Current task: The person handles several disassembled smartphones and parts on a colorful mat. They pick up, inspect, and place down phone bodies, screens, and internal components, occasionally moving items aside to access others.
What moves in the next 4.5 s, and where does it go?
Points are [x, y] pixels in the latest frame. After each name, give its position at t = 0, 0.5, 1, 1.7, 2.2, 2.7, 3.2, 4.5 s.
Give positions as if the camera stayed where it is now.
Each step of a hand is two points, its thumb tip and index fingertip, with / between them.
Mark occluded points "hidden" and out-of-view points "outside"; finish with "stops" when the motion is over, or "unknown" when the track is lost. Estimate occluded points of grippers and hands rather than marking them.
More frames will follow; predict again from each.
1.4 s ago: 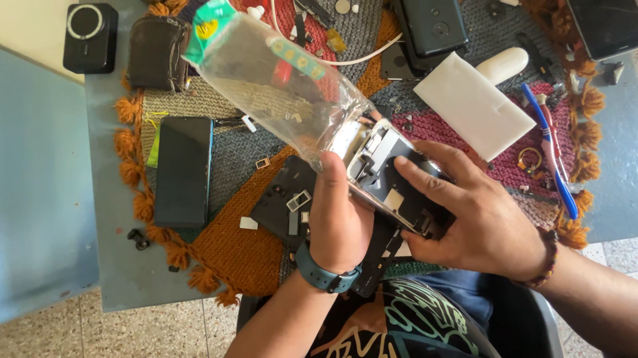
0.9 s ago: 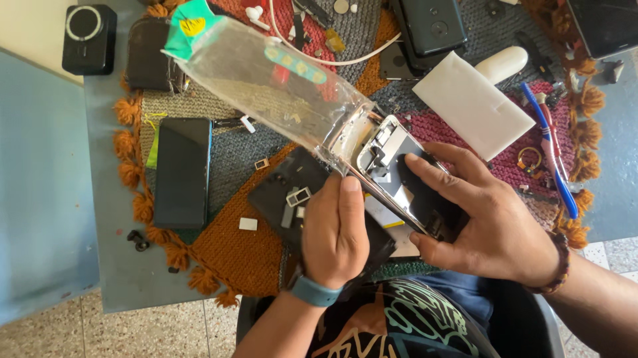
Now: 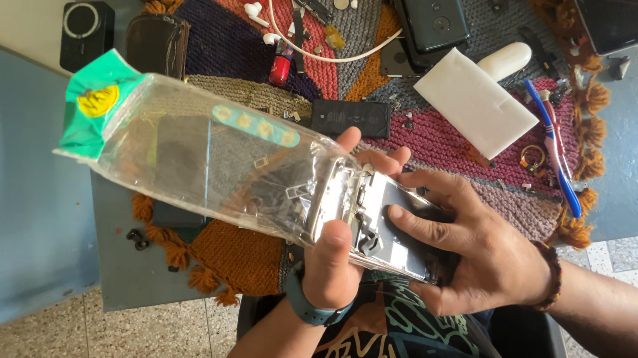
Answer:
clear plastic bag with green top: [204, 154] [279, 150] [297, 123] [290, 124] [293, 124] [319, 114] [312, 123] [347, 69]
opened phone body with exposed components: [374, 224] [393, 201] [426, 160] [424, 161] [424, 162] [431, 163] [416, 158] [440, 132]
phone screen assembly with white frame: [407, 229] [427, 205] [451, 163] [493, 112] stops
white foam sheet: [476, 102] [476, 102] [497, 66] [504, 57] stops
left hand: [329, 226]/[355, 135] [395, 220]/[391, 194] [370, 210]/[379, 113] [374, 196]/[395, 105] [381, 193]/[409, 110] [395, 185]/[379, 187] [396, 184]/[388, 177] [394, 163]/[323, 116]
right hand: [416, 288]/[390, 214] [429, 252]/[405, 187] [463, 203]/[441, 160] [489, 168]/[499, 125] [439, 205]/[435, 136] [457, 214]/[444, 145] [461, 210]/[444, 193] [452, 200]/[486, 141]

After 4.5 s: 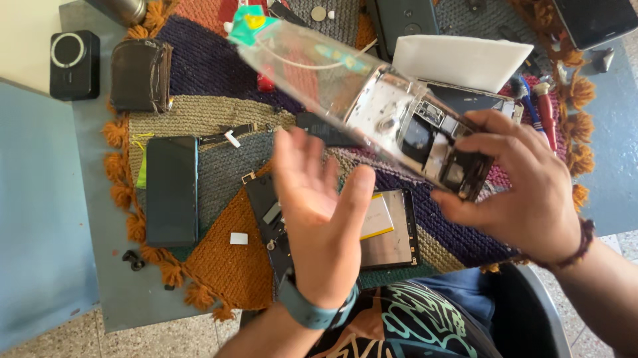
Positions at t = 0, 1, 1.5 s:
clear plastic bag with green top: [324, 80] [333, 155] [342, 144]
opened phone body with exposed components: [419, 134] [341, 163] [347, 144]
left hand: [368, 169]/[299, 127] [391, 226]/[400, 159] [421, 233]/[422, 195]
right hand: [436, 200]/[463, 140] [409, 228]/[437, 190] [413, 180]/[425, 167]

